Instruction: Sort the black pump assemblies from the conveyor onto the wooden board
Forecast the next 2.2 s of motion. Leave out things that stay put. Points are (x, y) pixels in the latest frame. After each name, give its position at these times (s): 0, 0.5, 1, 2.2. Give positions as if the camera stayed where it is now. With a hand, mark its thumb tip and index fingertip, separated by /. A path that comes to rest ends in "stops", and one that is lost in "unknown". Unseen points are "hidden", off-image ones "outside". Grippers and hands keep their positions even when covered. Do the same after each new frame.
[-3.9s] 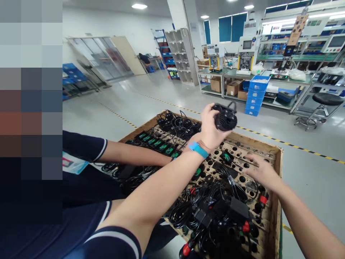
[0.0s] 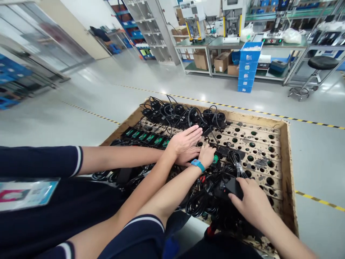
black pump assembly with cable and adapter: (231, 176) (232, 182) (237, 169) (259, 127)
right hand: (230, 195)/(233, 184) (236, 204)/(235, 194) (249, 180)/(240, 168) (271, 130)/(264, 121)

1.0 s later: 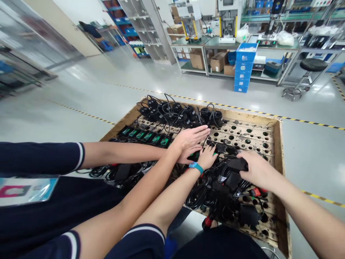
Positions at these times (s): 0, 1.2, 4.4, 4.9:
black pump assembly with cable and adapter: (233, 163) (253, 124) hidden hidden
left hand: (205, 156)/(206, 146) (203, 156)/(204, 145) outside outside
right hand: (244, 172)/(236, 161) (264, 126)/(259, 118) unknown

